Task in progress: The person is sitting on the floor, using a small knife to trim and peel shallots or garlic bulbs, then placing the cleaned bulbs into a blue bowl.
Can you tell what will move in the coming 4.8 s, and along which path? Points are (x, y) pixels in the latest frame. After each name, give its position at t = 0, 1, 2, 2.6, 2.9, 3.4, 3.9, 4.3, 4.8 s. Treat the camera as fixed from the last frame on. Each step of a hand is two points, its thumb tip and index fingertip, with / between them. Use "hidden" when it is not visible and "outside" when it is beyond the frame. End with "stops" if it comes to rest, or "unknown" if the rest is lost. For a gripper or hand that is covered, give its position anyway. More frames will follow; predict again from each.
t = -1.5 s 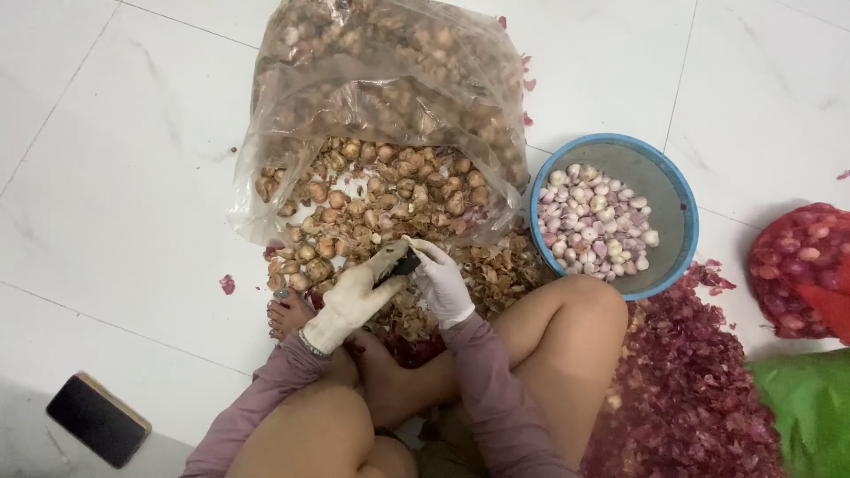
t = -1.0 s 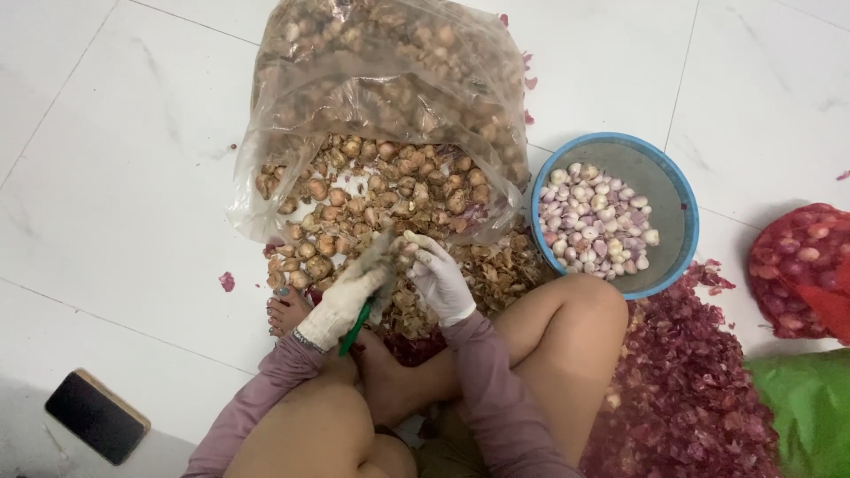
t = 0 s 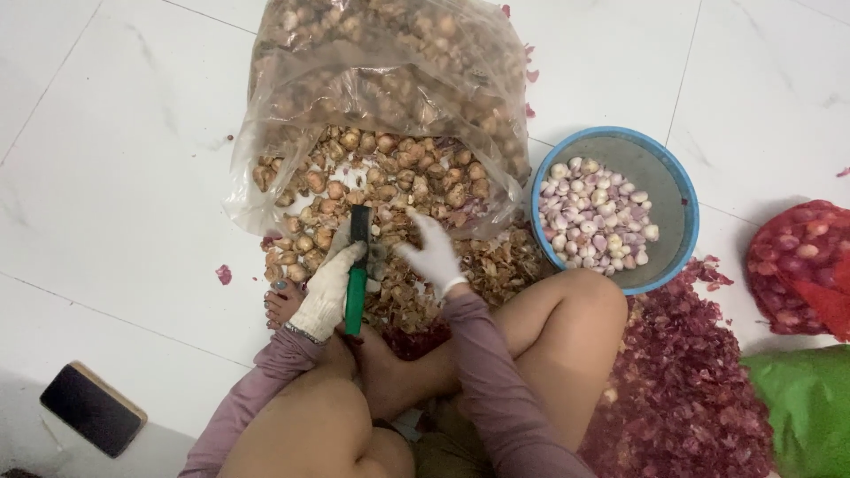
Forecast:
green-handled knife: (357, 270) (356, 269) (363, 293) (377, 287) (362, 281) (378, 286) (374, 283) (363, 294) (360, 283)
left hand: (366, 244)/(356, 235) (362, 238)/(356, 233) (386, 260)/(380, 234) (395, 280)/(397, 233) (369, 258)/(356, 211) (397, 282)/(406, 237) (408, 253)/(400, 248) (379, 247)/(383, 248) (361, 247)/(375, 250)
right hand: (395, 249)/(406, 210) (469, 252)/(461, 236) (404, 242)/(402, 221) (413, 241)/(410, 232) (412, 240)/(410, 228) (411, 242)/(416, 238) (410, 247)/(412, 249) (399, 247)/(400, 239) (398, 246)/(397, 236)

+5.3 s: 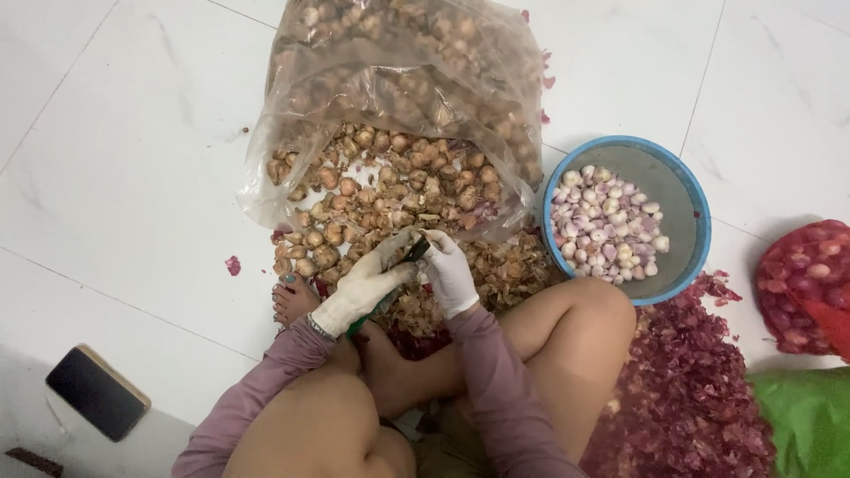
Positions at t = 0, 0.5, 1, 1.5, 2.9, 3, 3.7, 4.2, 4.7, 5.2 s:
green-handled knife: (386, 284) (386, 286) (371, 281) (372, 289) (370, 294) (364, 289) (366, 293) (370, 293) (382, 288) (369, 277)
small shallot: (418, 242) (415, 244) (406, 248) (411, 247) (410, 242) (408, 246) (469, 220) hidden hidden hidden
small shallot: hidden hidden hidden hidden hidden hidden hidden (426, 218) (405, 241) (414, 248)
left hand: (409, 272)/(410, 233) (409, 274)/(410, 234) (375, 244)/(386, 228) (389, 256)/(394, 231) (388, 252)/(395, 237) (370, 243)/(375, 231) (383, 250)/(385, 237) (392, 251)/(385, 234) (412, 261)/(403, 220) (374, 231)/(384, 240)
right hand: (421, 240)/(425, 234) (415, 237)/(419, 241) (404, 251)/(400, 239) (410, 251)/(405, 230) (413, 246)/(410, 233) (414, 248)/(409, 231) (486, 211)/(479, 201) (417, 239)/(414, 220) (415, 248)/(406, 234) (420, 244)/(412, 234)

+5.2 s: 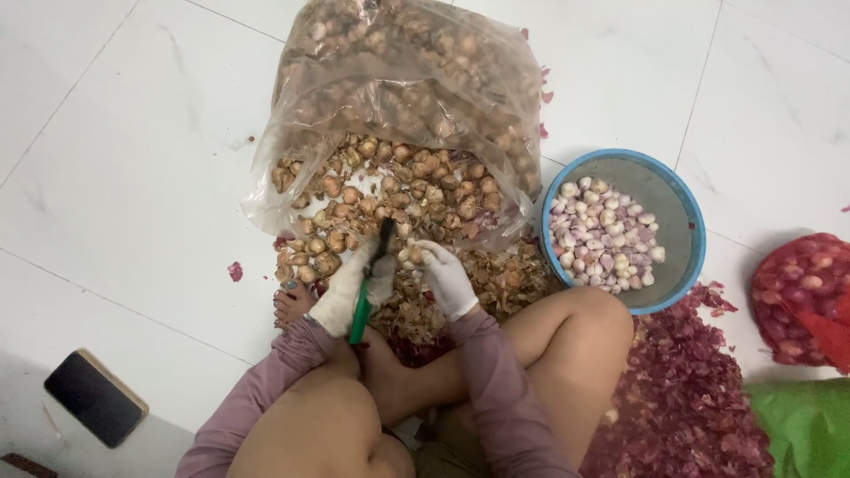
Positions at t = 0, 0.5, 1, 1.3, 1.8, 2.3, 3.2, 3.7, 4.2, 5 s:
green-handled knife: (369, 281) (385, 292) (387, 294) (381, 287) (380, 290) (385, 294) (385, 293) (372, 290) (384, 287) (385, 295)
left hand: (375, 236)/(384, 245) (411, 269)/(412, 240) (417, 256)/(412, 243) (389, 248)/(397, 245) (389, 256)/(399, 248) (416, 286)/(414, 236) (411, 279)/(412, 236) (394, 253)/(395, 227) (410, 267)/(408, 235) (402, 282)/(408, 241)
right hand: (420, 250)/(412, 240) (419, 252)/(420, 240) (420, 254)/(426, 251) (412, 247)/(413, 234) (416, 255)/(415, 242) (419, 252)/(415, 238) (418, 250)/(415, 241) (418, 248)/(413, 235) (416, 251)/(413, 240) (425, 249)/(425, 239)

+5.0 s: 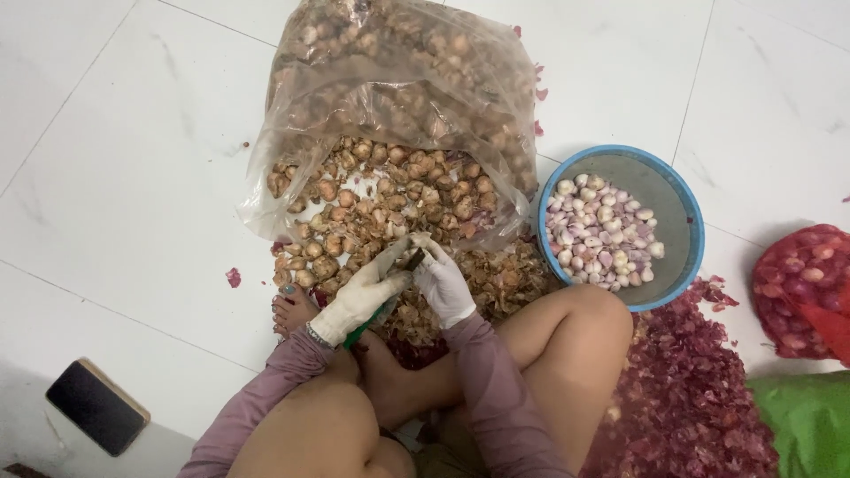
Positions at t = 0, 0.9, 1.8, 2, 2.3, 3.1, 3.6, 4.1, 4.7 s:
green-handled knife: (384, 296) (375, 292) (367, 283) (370, 292) (373, 296) (385, 294) (387, 291) (380, 288) (380, 299)
small shallot: (417, 250) (410, 259) (505, 213) hidden hidden hidden hidden hidden hidden
small shallot: hidden hidden hidden hidden (436, 231) (419, 247) (421, 248) (412, 250) (420, 250)
left hand: (401, 282)/(406, 241) (384, 255)/(393, 254) (368, 248)/(373, 235) (378, 253)/(385, 246) (399, 255)/(392, 245) (410, 275)/(410, 240) (412, 260)/(405, 235) (385, 252)/(391, 239) (409, 267)/(413, 226)
right hand: (422, 249)/(422, 239) (414, 256)/(412, 247) (499, 237)/(508, 211) (449, 241)/(444, 221) (429, 245)/(431, 227) (420, 251)/(421, 239) (420, 252)/(424, 250) (416, 247)/(416, 237) (420, 247)/(423, 239)

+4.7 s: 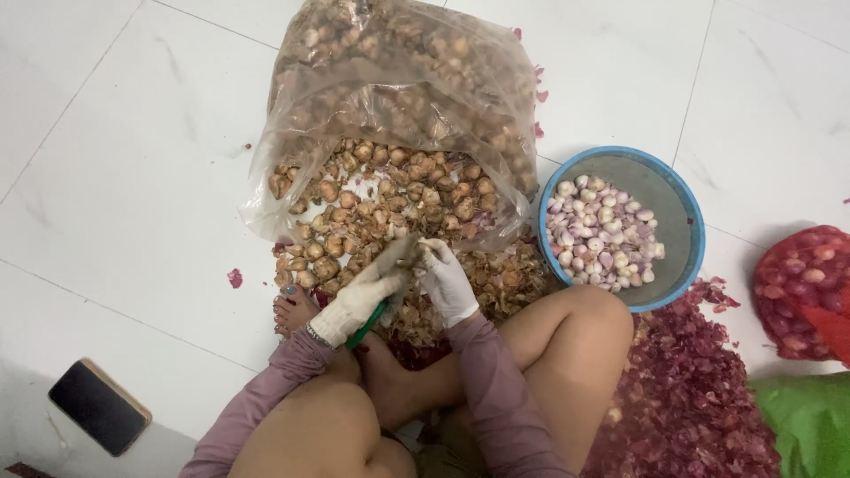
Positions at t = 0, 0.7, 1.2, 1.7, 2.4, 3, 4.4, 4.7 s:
small shallot: (421, 252) (418, 248) (414, 249) (414, 252) (420, 249) (419, 253) (451, 233) hidden
left hand: (410, 270)/(415, 229) (403, 266)/(409, 244) (407, 274)/(407, 231) (390, 269)/(400, 240) (403, 283)/(410, 241) (403, 270)/(408, 250) (385, 256)/(386, 240) (387, 262)/(403, 242)
right hand: (422, 250)/(424, 242) (421, 249)/(417, 234) (417, 255)/(414, 240) (416, 258)/(413, 236) (421, 255)/(427, 244) (414, 259)/(416, 249) (461, 227)/(456, 226) (443, 243)/(438, 221)

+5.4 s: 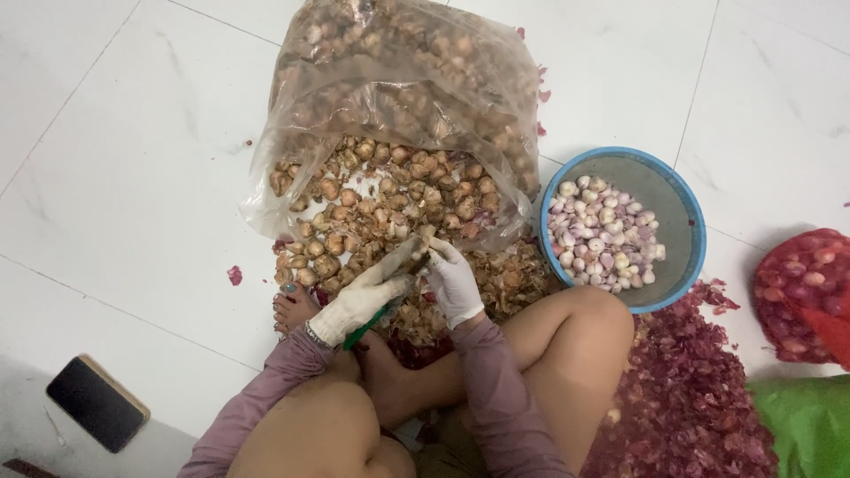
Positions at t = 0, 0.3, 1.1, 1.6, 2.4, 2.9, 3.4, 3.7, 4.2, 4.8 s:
small shallot: (425, 238) (428, 244) (418, 245) (427, 245) (423, 251) (419, 248) (496, 225) hidden hidden hidden
brown unpeeled shallot: hidden hidden hidden hidden hidden hidden hidden (455, 218) (426, 232) (426, 244)
left hand: (412, 283)/(415, 241) (419, 283)/(421, 243) (396, 253)/(404, 227) (412, 275)/(413, 239) (415, 270)/(414, 243) (398, 258)/(405, 243) (394, 256)/(400, 237) (393, 270)/(397, 240) (401, 264)/(402, 233) (410, 285)/(413, 240)
right hand: (431, 250)/(429, 242) (429, 254)/(432, 247) (424, 247)/(430, 243) (424, 256)/(426, 235) (419, 254)/(424, 250) (419, 255)/(422, 246) (507, 223)/(505, 204) (456, 226)/(450, 211) (419, 242)/(424, 220) (427, 246)/(428, 244)

